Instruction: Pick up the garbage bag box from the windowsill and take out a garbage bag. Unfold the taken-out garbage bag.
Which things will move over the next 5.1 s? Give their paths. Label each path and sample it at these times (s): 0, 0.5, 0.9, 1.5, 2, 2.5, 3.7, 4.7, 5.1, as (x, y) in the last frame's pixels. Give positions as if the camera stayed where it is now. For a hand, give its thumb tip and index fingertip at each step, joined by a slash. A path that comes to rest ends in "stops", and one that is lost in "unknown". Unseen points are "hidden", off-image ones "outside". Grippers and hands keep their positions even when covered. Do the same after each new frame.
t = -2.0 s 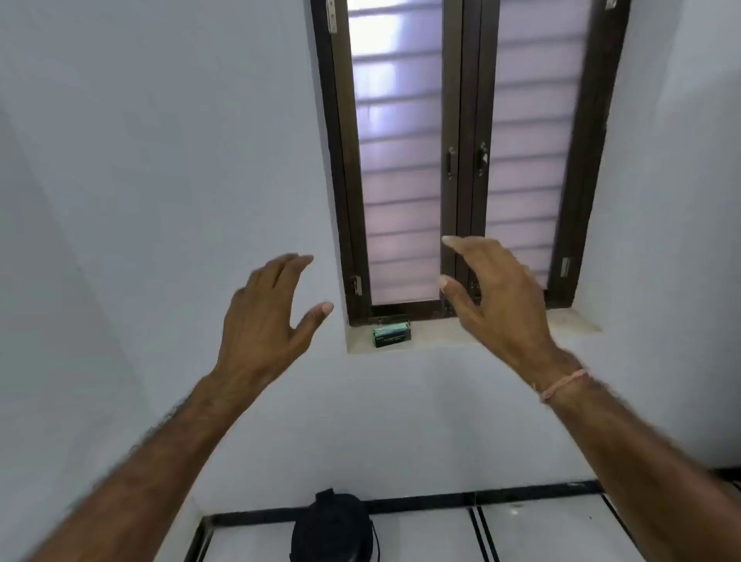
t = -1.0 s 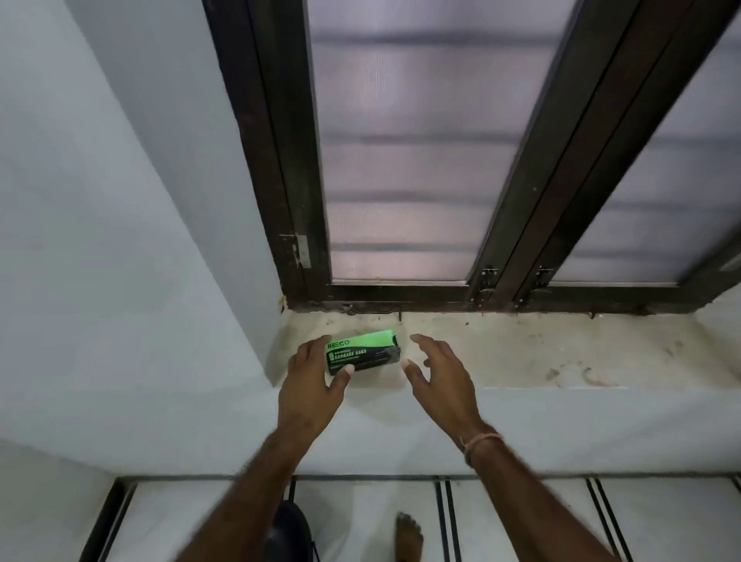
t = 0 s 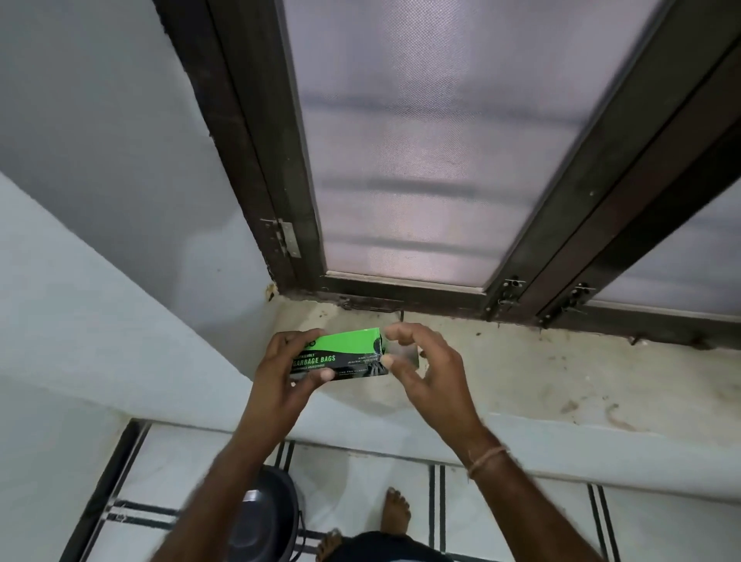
green and black garbage bag box: (338, 355) (321, 386) (354, 376) (377, 340) (351, 344) (335, 354) stops
roll of black garbage bags: hidden hidden hidden (429, 357) (437, 338) (393, 344) (282, 448) (247, 489) (245, 487)
black plastic garbage bag: hidden hidden hidden hidden hidden hidden (329, 446) (294, 463) (296, 477)
left hand: (328, 371)/(325, 336) (307, 401)/(308, 358) (343, 386)/(346, 342) (367, 351)/(373, 313) (350, 361)/(345, 332) (392, 330)/(399, 321) (281, 409)/(315, 399) (232, 437)/(283, 428) (242, 436)/(287, 429)
right hand: (385, 356)/(387, 332) (380, 411)/(377, 400) (422, 382)/(410, 356) (432, 344)/(418, 348) (467, 340)/(454, 336) (413, 345)/(401, 344) (334, 387)/(324, 391) (296, 420)/(302, 436) (287, 430)/(303, 446)

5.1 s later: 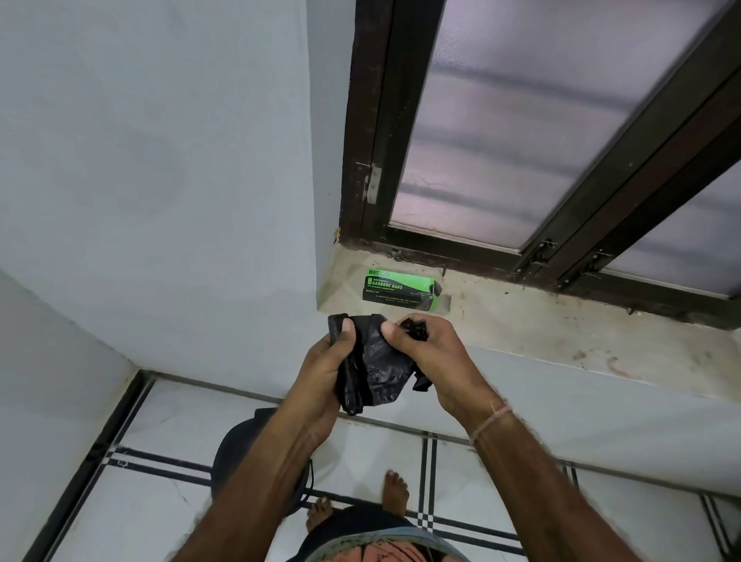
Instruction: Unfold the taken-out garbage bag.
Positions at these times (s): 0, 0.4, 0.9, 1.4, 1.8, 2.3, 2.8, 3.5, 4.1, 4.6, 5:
roll of black garbage bags: (346, 365) (347, 365) (351, 364) (354, 361) (350, 358) (359, 357) (371, 362) (369, 341) (420, 306) (445, 294) (466, 282)
black plastic garbage bag: (388, 360) (391, 354) (391, 356) (394, 350) (402, 347) (413, 366) (418, 374) (449, 356) (467, 366) (486, 338) (500, 322)
left hand: (353, 320)/(376, 329) (348, 317)/(374, 327) (349, 322)/(375, 331) (356, 320)/(380, 331) (353, 320)/(376, 329) (366, 325)/(384, 324) (371, 324)/(398, 340) (358, 309)/(372, 323) (409, 287)/(413, 294) (432, 279)/(425, 290) (416, 305)/(409, 276)
right hand: (386, 321)/(390, 341) (391, 308)/(382, 322) (390, 314)/(385, 331) (389, 319)/(390, 341) (405, 320)/(397, 332) (384, 332)/(386, 351) (411, 318)/(389, 343) (457, 296)/(450, 312) (438, 308)/(427, 309) (460, 287)/(451, 287) (484, 276)/(476, 280)

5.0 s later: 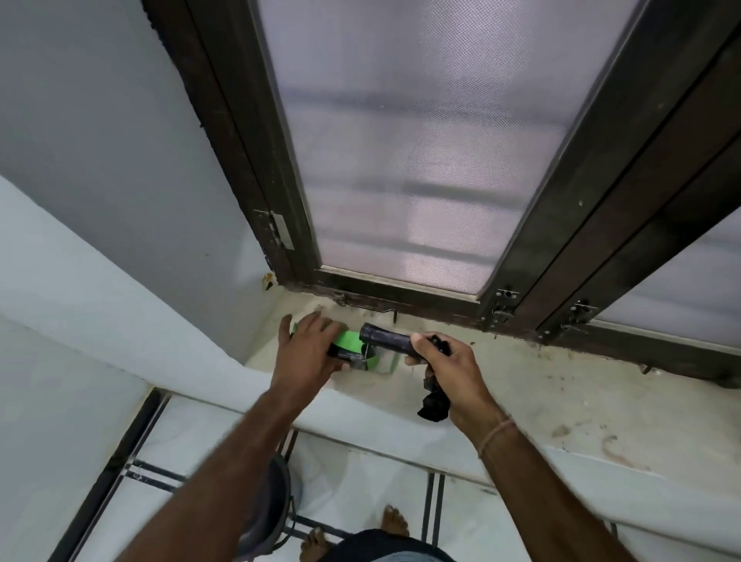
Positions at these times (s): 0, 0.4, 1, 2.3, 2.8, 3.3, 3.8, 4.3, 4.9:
green and black garbage bag box: (342, 345) (348, 347) (349, 341) (346, 349) (342, 354) (344, 365) (349, 371) (350, 370) (347, 362)
roll of black garbage bags: (396, 342) (408, 354) (397, 338) hidden hidden hidden hidden hidden hidden
black plastic garbage bag: (434, 396) (462, 404) (451, 390) (411, 362) (416, 374) (409, 365) (409, 359) (403, 358) (406, 371)
left hand: (349, 363)/(345, 326) (351, 365)/(351, 322) (357, 363)/(351, 323) (355, 369)/(349, 326) (349, 375)/(346, 332) (350, 387)/(353, 345) (352, 389)/(356, 348) (354, 389)/(357, 349) (354, 381)/(354, 343)
right hand: (418, 335)/(409, 339) (433, 341)/(424, 351) (423, 335)/(411, 326) (382, 357)/(382, 337) (385, 350)/(384, 333) (378, 360)/(380, 358) (379, 362)/(384, 365) (375, 358)/(383, 362) (378, 363)/(382, 354)

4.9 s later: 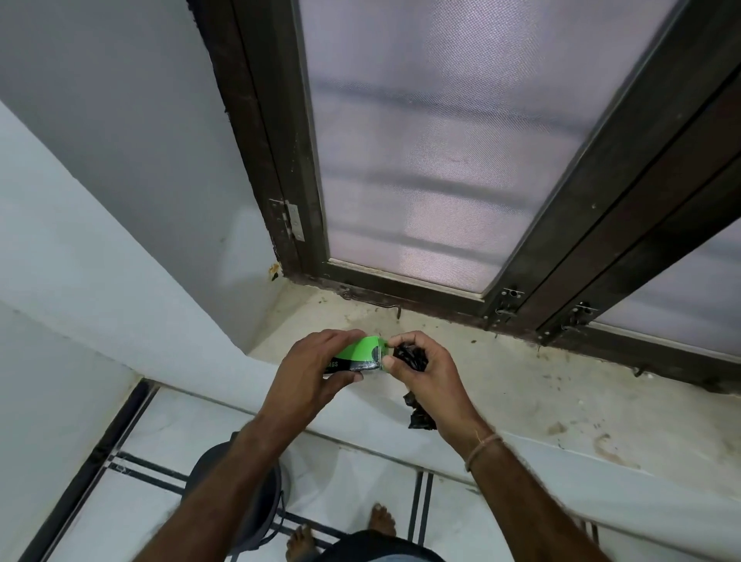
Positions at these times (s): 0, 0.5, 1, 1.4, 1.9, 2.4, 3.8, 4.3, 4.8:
green and black garbage bag box: (354, 355) (356, 344) (338, 348) stops
black plastic garbage bag: (413, 365) (407, 370) (335, 434) (140, 533) outside outside outside outside outside
left hand: (362, 373)/(362, 336) (359, 363)/(363, 321) (335, 397)/(351, 393) (144, 485)/(171, 483) outside outside outside outside outside
right hand: (386, 356)/(390, 348) (383, 347)/(386, 338) (347, 362)/(315, 377) (145, 512)/(147, 530) outside outside outside outside outside

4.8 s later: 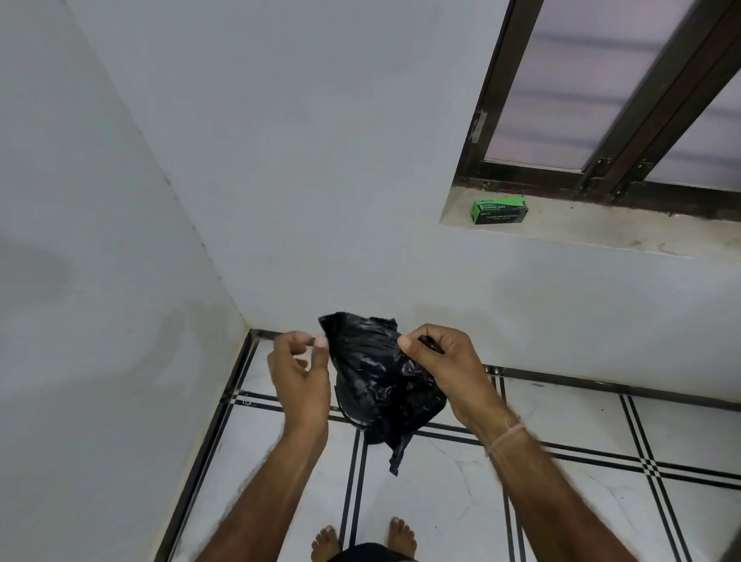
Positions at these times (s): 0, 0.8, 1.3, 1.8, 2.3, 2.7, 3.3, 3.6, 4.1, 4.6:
black plastic garbage bag: (383, 378) (407, 361) (406, 354) (413, 344) (417, 354) (419, 367) (425, 369) (429, 361) (422, 376) (414, 383)
left hand: (319, 334)/(319, 338) (390, 332)/(392, 344) (365, 331)/(379, 338) (394, 335)/(405, 353) (361, 369)/(364, 365) (401, 343)/(386, 355) (384, 364)/(390, 363) (408, 335)/(423, 367) (400, 364)/(413, 366) (345, 374)/(361, 367)
right hand: (399, 340)/(401, 352) (422, 326)/(412, 339) (441, 326)/(433, 322) (437, 320)/(426, 313) (460, 319)/(440, 330) (447, 331)/(427, 343) (465, 336)/(454, 325) (448, 350)/(434, 343) (448, 360)/(436, 369) (480, 343)/(460, 353)

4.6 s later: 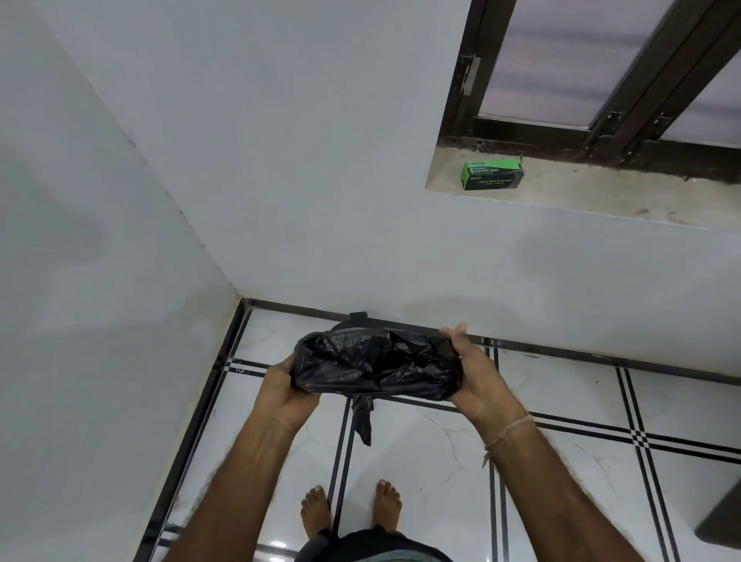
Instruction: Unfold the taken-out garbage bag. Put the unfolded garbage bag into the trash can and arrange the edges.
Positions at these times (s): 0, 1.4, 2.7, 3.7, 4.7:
black plastic garbage bag: (377, 364) (352, 221) (303, 318) (352, 343) (360, 332)
left hand: (306, 354)/(322, 347) (326, 280)/(300, 219) (272, 337)/(258, 290) (338, 343)/(335, 330) (337, 319)/(335, 333)
right hand: (451, 323)/(430, 333) (356, 278)/(382, 225) (317, 344)/(339, 293) (363, 342)/(372, 330) (375, 322)/(376, 328)

